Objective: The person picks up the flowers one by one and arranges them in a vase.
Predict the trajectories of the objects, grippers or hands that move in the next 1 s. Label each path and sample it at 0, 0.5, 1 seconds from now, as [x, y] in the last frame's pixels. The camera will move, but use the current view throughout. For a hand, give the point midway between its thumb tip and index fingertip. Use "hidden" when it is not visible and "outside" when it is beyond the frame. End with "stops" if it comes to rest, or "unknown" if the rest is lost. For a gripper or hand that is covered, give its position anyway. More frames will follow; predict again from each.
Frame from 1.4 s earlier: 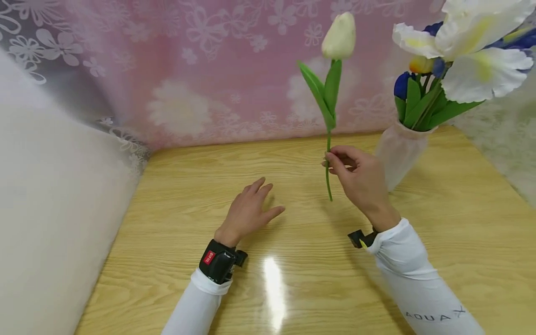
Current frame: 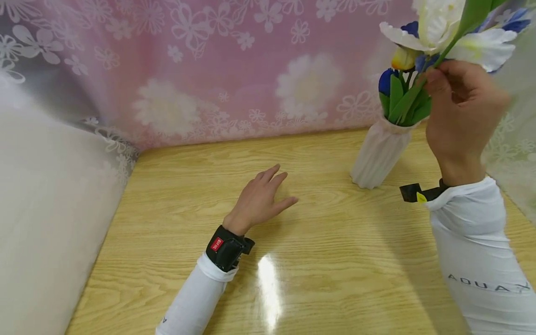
white tulip with green leaves: [469, 20] [452, 37] [418, 72]
right hand: [432, 68] [421, 81] [406, 114]

